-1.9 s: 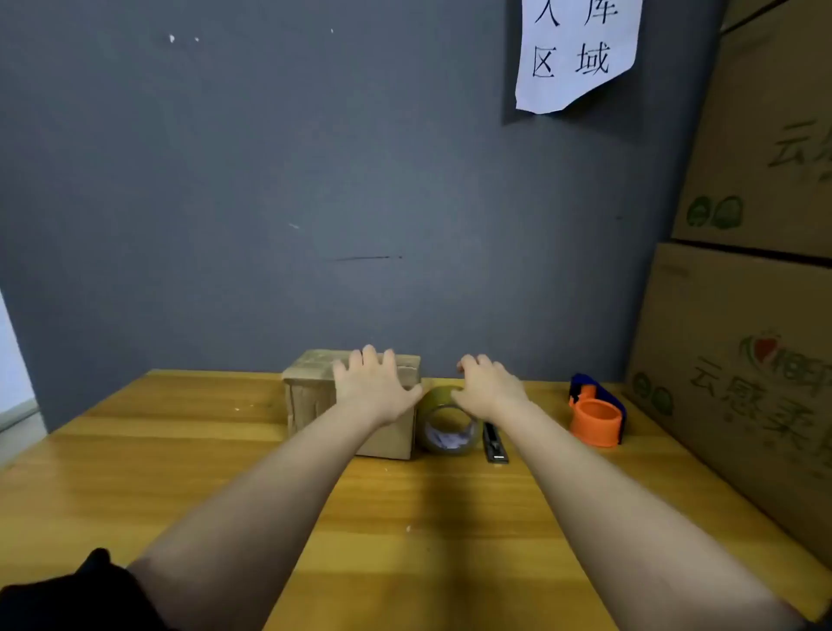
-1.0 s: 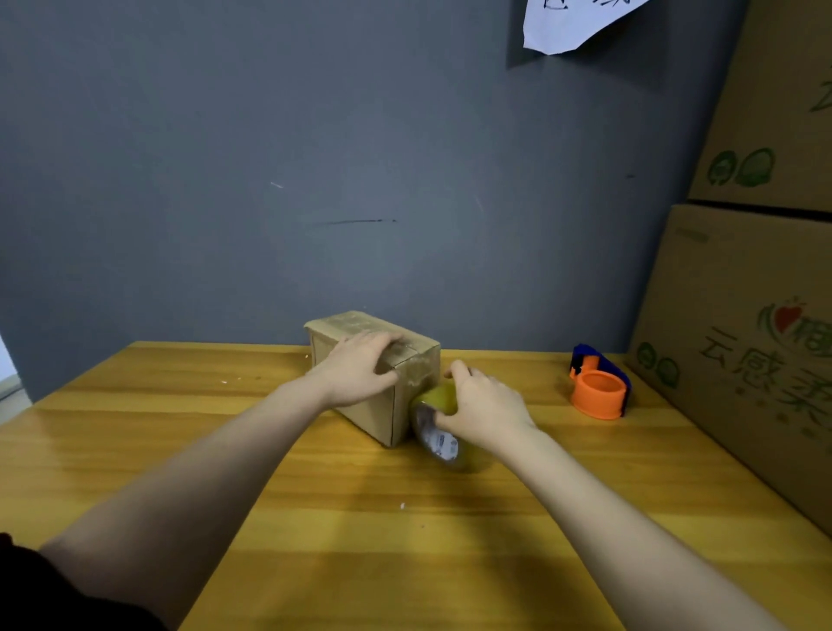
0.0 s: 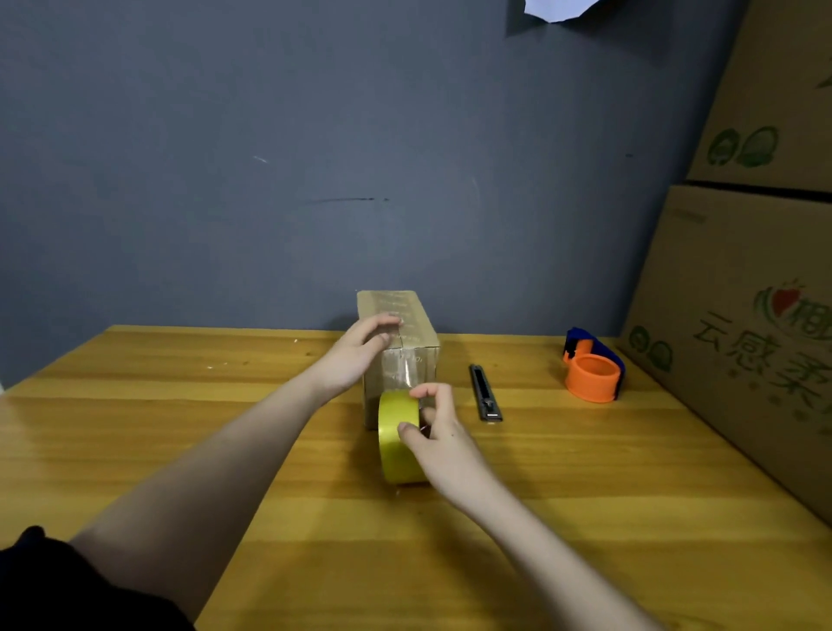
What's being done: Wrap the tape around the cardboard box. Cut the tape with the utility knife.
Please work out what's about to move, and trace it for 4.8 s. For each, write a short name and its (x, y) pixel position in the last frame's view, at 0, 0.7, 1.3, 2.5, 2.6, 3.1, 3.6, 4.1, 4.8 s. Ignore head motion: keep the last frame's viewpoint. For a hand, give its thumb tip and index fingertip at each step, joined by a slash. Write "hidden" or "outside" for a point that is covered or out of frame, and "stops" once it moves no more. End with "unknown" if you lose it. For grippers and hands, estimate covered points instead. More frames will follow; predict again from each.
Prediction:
black and silver utility knife: (485, 393) (485, 393) (485, 393) (519, 428) (521, 425) (517, 424) (508, 426) (522, 431) (522, 436)
left hand: (387, 337)/(405, 324) (405, 343)/(415, 331) (404, 329)/(413, 310) (505, 415)/(508, 410) (510, 419)/(516, 413) (505, 404)/(524, 400) (500, 422)/(520, 407) (516, 439)/(537, 427) (510, 437)/(528, 422)
right hand: (399, 417)/(408, 392) (408, 437)/(418, 407) (458, 396)/(461, 411) (511, 454)/(534, 450) (516, 453)/(532, 453) (499, 461)/(485, 434) (502, 446)/(492, 449) (508, 444)/(497, 445) (524, 435)/(517, 471)

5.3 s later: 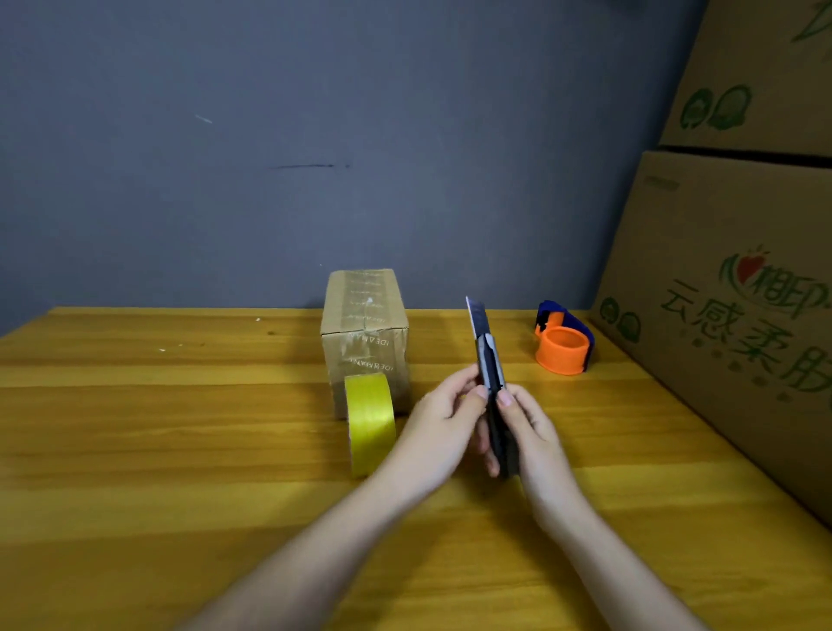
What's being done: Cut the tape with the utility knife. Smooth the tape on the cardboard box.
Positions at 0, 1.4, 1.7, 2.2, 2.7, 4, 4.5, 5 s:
yellowish tape roll: (370, 424) (371, 427) (371, 427) (371, 427) (372, 426) (435, 422) (498, 427) (500, 420)
black and silver utility knife: (494, 394) (424, 376) (419, 367) (415, 376) (415, 374) (513, 415) (576, 443) (577, 442)
left hand: (488, 383)/(502, 365) (375, 383)/(337, 316) (380, 392)/(334, 316) (380, 396)/(335, 314) (382, 397)/(338, 314) (445, 434)/(441, 375) (526, 455)/(543, 407) (536, 458)/(545, 396)
right hand: (495, 391)/(476, 405) (426, 369)/(419, 379) (427, 379)/(429, 378) (421, 386)/(433, 368) (430, 384)/(448, 373) (521, 410)/(514, 399) (571, 444)/(578, 428) (567, 438)/(586, 427)

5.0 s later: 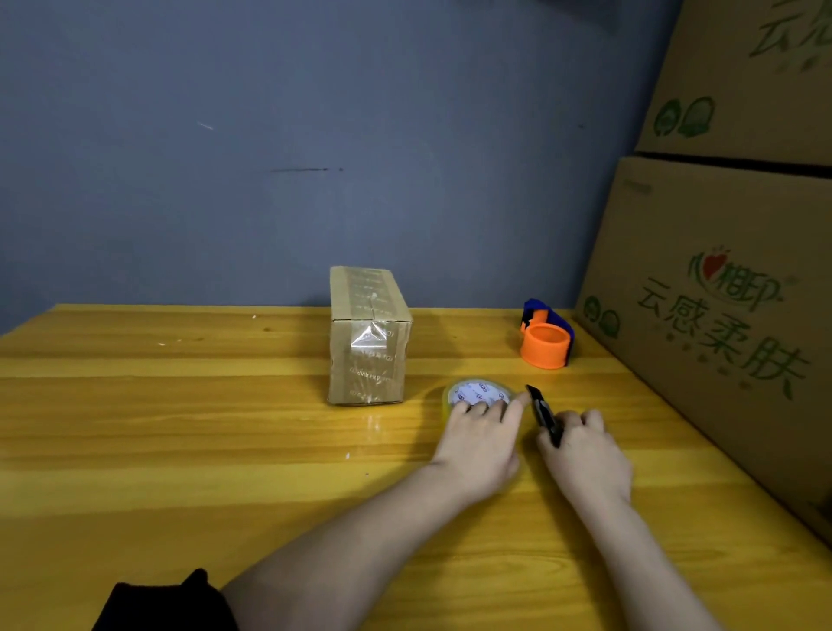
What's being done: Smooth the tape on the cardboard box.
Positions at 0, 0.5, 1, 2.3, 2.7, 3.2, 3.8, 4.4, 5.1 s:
left hand: (513, 442)/(522, 384) (367, 318)/(381, 298) (351, 296)/(382, 297) (367, 337)/(374, 297) (362, 353)/(373, 296) (367, 344)/(373, 297) (371, 345)/(373, 296) (358, 348)/(355, 295) (360, 350)/(355, 295)
right hand: (543, 425)/(563, 415) (404, 347)/(400, 366) (375, 337)/(369, 353) (373, 341)/(374, 371) (371, 341)/(378, 371) (388, 323)/(404, 310) (372, 337)/(384, 303) (362, 359)/(381, 302) (362, 346)/(380, 297)

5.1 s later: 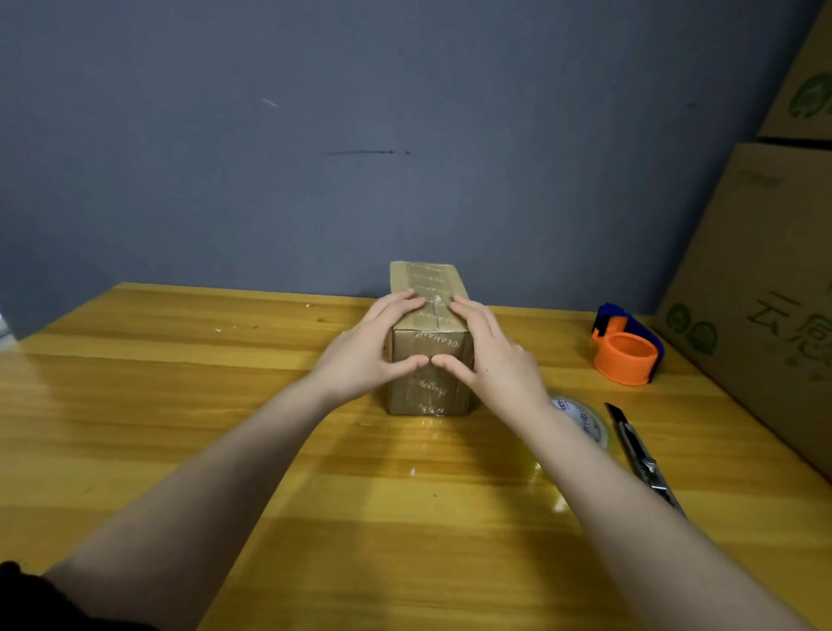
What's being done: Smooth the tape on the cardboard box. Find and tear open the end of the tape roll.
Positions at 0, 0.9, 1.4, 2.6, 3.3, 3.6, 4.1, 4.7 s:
yellowish tape roll: (563, 435) (563, 435) (563, 435) (563, 435) (563, 435) (563, 435) (553, 428) (463, 432)
left hand: (430, 356)/(426, 295) (420, 333)/(425, 296) (421, 372)/(424, 295) (436, 378)/(421, 295) (422, 354)/(421, 276) (535, 419)/(543, 382) (575, 468)/(564, 436) (476, 452)/(469, 433)
right hand: (432, 352)/(453, 297) (425, 333)/(452, 302) (424, 359)/(452, 299) (437, 366)/(450, 301) (469, 354)/(483, 282) (566, 365)/(547, 359) (594, 386)/(594, 365) (482, 414)/(472, 369)

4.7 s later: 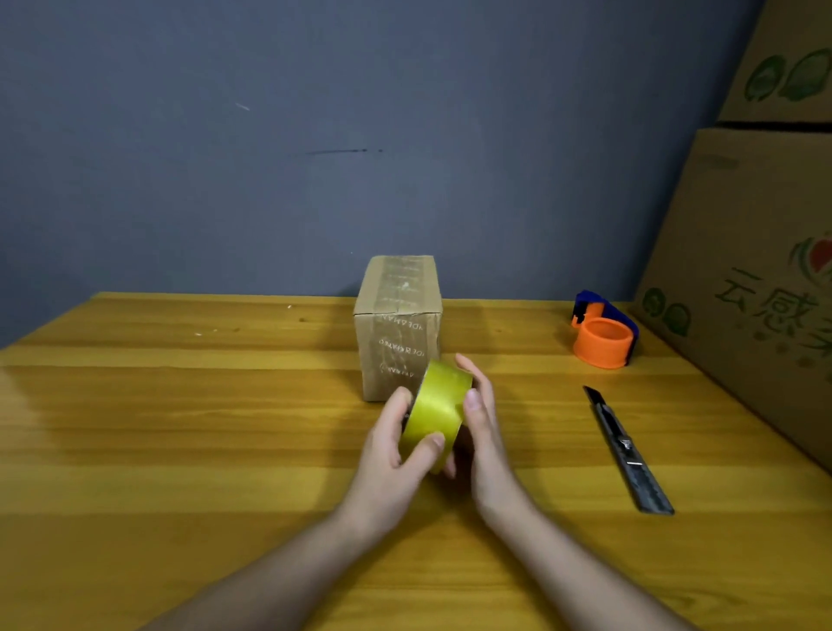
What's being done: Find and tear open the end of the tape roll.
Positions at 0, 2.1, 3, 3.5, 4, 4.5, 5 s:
left hand: (449, 434)/(443, 417) (430, 436)/(461, 401) (432, 433)/(464, 402) (411, 402)/(449, 405) (410, 403)/(449, 400) (412, 410)/(450, 402) (417, 419)/(451, 400)
right hand: (452, 395)/(446, 355) (459, 406)/(444, 379) (425, 431)/(446, 357) (410, 450)/(441, 362) stops

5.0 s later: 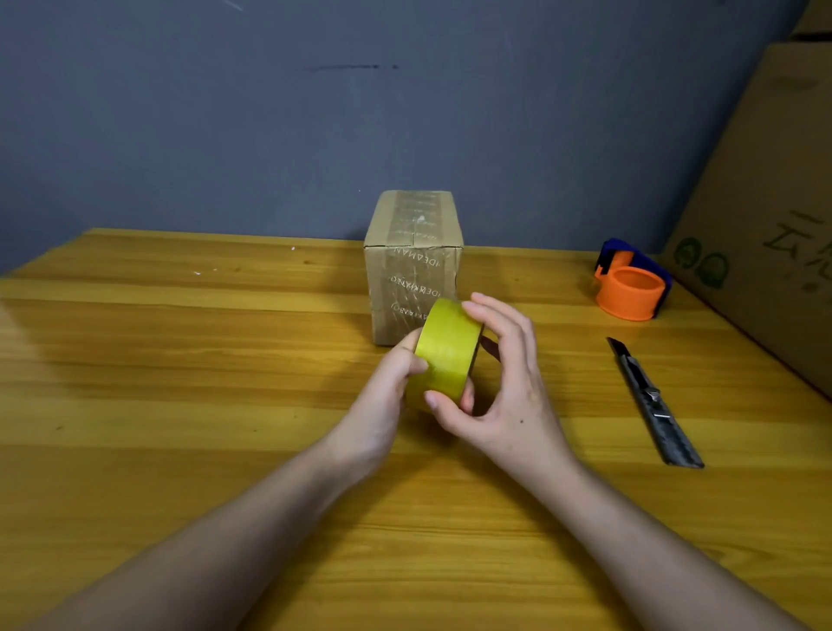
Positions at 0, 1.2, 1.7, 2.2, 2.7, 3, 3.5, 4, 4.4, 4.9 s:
yellowish tape roll: (445, 355) (446, 354) (449, 354) (453, 360) (454, 361) (452, 362) (452, 366) stops
right hand: (426, 390)/(466, 301) (426, 390)/(467, 302) (431, 389)/(470, 301) (444, 370)/(447, 319) (445, 377)/(444, 359) (439, 374)/(449, 326) (438, 381)/(460, 366) (458, 357)/(465, 352) (464, 354)/(470, 353) (457, 362)/(462, 341)

